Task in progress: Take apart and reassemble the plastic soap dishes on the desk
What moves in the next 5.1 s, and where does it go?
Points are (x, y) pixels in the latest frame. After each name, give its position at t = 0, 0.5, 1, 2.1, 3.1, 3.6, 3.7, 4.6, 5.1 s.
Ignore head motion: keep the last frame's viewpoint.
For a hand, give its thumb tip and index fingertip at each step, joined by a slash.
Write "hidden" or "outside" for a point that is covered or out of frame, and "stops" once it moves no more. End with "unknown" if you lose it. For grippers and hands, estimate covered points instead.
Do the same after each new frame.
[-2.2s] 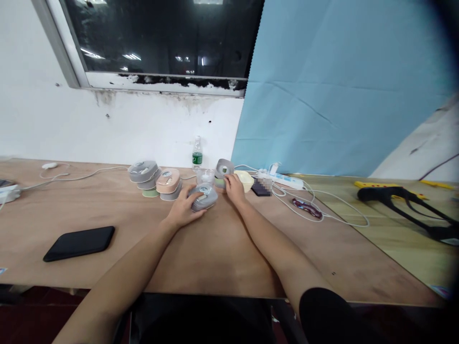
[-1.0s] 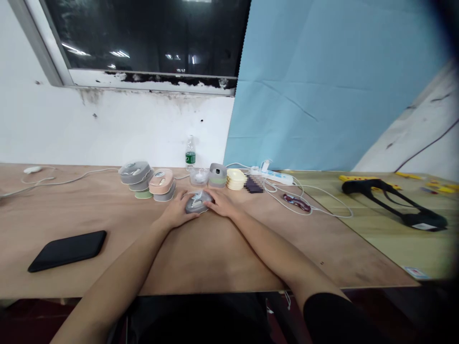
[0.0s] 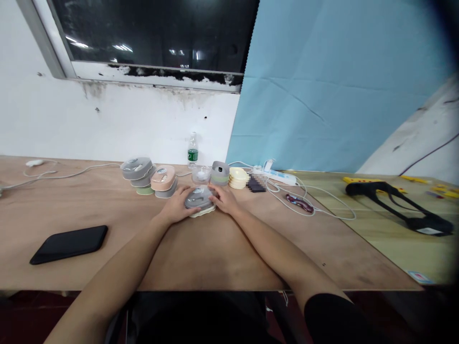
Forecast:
gray soap dish insert: (199, 200) (198, 203) (199, 204) (198, 192) (190, 192) (230, 154) (229, 155) (221, 165) (221, 165)
clear soap dish lid: (199, 196) (196, 179) (193, 175) (201, 171) stops
cream soap dish base: (203, 211) (203, 211) (203, 211) (203, 211) (203, 211) (202, 203) (202, 203) (198, 192) (195, 189)
left hand: (199, 209)/(196, 188) (189, 190)/(188, 180) (193, 192)/(191, 182) (200, 202)/(192, 188) (170, 178)/(179, 186) (202, 207)/(201, 199) (201, 206)/(201, 198) (199, 202)/(192, 186) (191, 194)/(186, 182)
right hand: (209, 196)/(208, 186) (203, 199)/(203, 185) (197, 186)/(192, 183) (214, 192)/(211, 180) (210, 199)/(205, 193) (229, 166)/(226, 165) (228, 166)/(225, 166) (219, 184)/(214, 177) (212, 188)/(209, 183)

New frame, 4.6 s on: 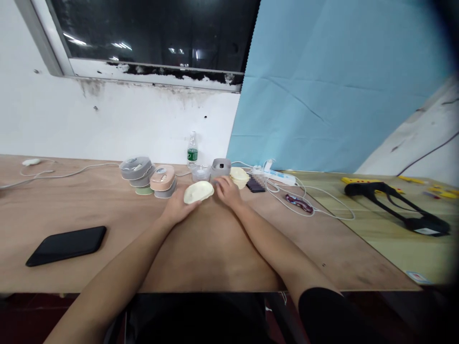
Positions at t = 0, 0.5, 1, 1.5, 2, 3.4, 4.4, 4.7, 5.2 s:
cream soap dish base: (199, 192) (196, 190) (252, 162) (239, 171) stops
pink soap dish insert: (163, 178) (163, 178) (163, 178) (163, 178) (165, 177) (202, 199) (190, 204) (195, 203) (197, 200)
clear soap dish lid: (163, 173) (163, 173) (163, 173) (163, 173) (165, 172) (201, 195) (189, 173) (187, 167) (196, 171)
cream soap dish base: hidden hidden hidden hidden hidden (202, 208) (191, 212) (197, 211) (201, 207)
left hand: (199, 202)/(192, 186) (191, 194)/(186, 182) (188, 191)/(185, 181) (189, 192)/(188, 186) (178, 188)/(171, 177) (199, 210)/(198, 195) (177, 183)/(183, 181) (191, 192)/(186, 184) (202, 211)/(197, 197)
right hand: (219, 184)/(214, 177) (212, 188)/(209, 183) (258, 170)/(255, 175) (249, 172)/(248, 179) (246, 176)/(251, 172) (228, 181)/(228, 175) (185, 195)/(180, 191) (191, 180)/(186, 178) (196, 173)/(194, 169)

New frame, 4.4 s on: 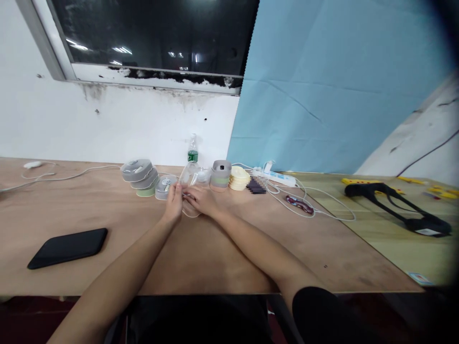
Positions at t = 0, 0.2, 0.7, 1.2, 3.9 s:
pink soap dish insert: (191, 205) (197, 205) (199, 201) (194, 192) (191, 189)
clear soap dish lid: (189, 175) (188, 169) (196, 173) (201, 172) (201, 172)
cream soap dish base: (191, 214) (197, 213) (200, 209) (196, 198) (240, 170)
left hand: (178, 185)/(183, 183) (192, 194)/(186, 185) (203, 212)/(198, 198) (197, 198)/(188, 189) (176, 182)/(186, 185)
right hand: (186, 197)/(181, 193) (192, 182)/(187, 180) (197, 175)/(194, 171) (214, 190)/(210, 186) (230, 182)/(230, 178)

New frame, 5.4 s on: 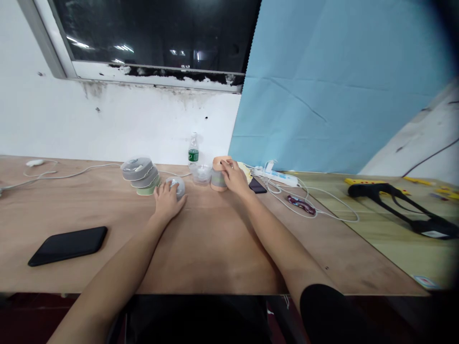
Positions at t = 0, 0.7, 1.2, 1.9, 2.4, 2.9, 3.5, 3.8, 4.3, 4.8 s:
gray soap dish insert: (176, 189) (188, 197) (188, 200) (190, 198) (187, 194) (180, 185) (177, 182) (182, 184) (184, 185) (179, 183)
clear soap dish lid: (176, 184) (188, 193) (187, 178) (192, 159) (201, 169) stops
cream soap dish base: hidden hidden (188, 210) (192, 207) (189, 201) (186, 195) (202, 162) (247, 149) (240, 168) (242, 167)
left hand: (185, 196)/(178, 185) (194, 204)/(186, 189) (180, 185)/(178, 177) (193, 198)/(187, 190) (195, 203)/(187, 191) (179, 183)/(181, 185) (169, 180)/(178, 181) (173, 182)/(182, 183) (175, 183)/(184, 184) (167, 182)/(181, 179)
right hand: (224, 172)/(221, 161) (199, 196)/(192, 191) (189, 206)/(185, 191) (197, 167)/(191, 165) (198, 182)/(193, 179) (189, 201)/(191, 184) (214, 175)/(209, 172) (253, 159)/(250, 158) (247, 173)/(244, 170) (222, 174)/(219, 171)

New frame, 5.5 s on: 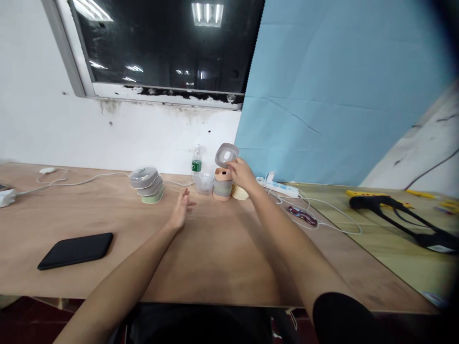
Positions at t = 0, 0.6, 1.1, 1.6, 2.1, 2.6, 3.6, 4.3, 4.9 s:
gray soap dish insert: (227, 155) (224, 168) stops
gray soap dish insert: (143, 178) (143, 178) (144, 178) (150, 181) (197, 208) (203, 216) (206, 215) (204, 213) (199, 200)
clear soap dish lid: (143, 174) (143, 174) (145, 174) (150, 176) (197, 204) (203, 200) (200, 173) (204, 177) (204, 177)
cream soap dish base: hidden hidden hidden hidden (198, 218) (203, 226) (207, 225) (206, 222) (200, 206)
left hand: (186, 195)/(186, 188) (177, 191)/(170, 181) (152, 186)/(137, 175) (156, 186)/(137, 176) (194, 216)/(190, 195) (195, 210)/(196, 199) (204, 216)/(204, 207) (204, 224)/(201, 204) (195, 201)/(195, 202)
right hand: (230, 168)/(223, 165) (223, 183)/(217, 179) (206, 213)/(202, 213) (207, 211)/(204, 210) (206, 210)/(205, 198) (214, 201)/(215, 190) (197, 171)/(196, 172) (202, 187)/(199, 184) (216, 201)/(211, 193)

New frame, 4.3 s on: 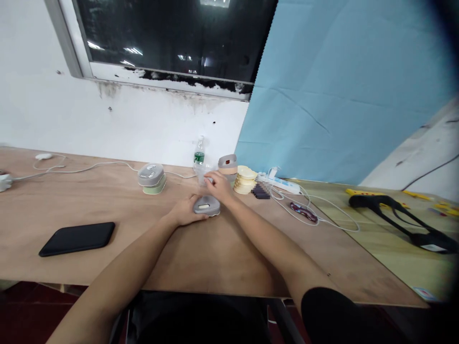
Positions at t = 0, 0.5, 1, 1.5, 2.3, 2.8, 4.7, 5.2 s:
gray soap dish insert: (207, 205) (201, 193) (195, 185) (196, 189) (200, 195) (198, 202) (215, 196) (218, 197)
cream soap dish base: (208, 214) (203, 198) (200, 195) (206, 198) (244, 202) (252, 202) stops
gray soap dish with clear lid: (151, 175) (151, 175) (151, 175) (151, 175) (151, 175) (151, 175) hidden (197, 195)
left hand: (207, 216)/(204, 197) (199, 193)/(198, 194) (187, 184)/(187, 197) unknown
right hand: (206, 179)/(203, 177) (218, 194)/(214, 186) (213, 194)/(215, 195) (221, 197)/(219, 194) (254, 193)/(253, 192) (216, 207)/(213, 190) (218, 205)/(215, 200) (217, 205)/(214, 196)

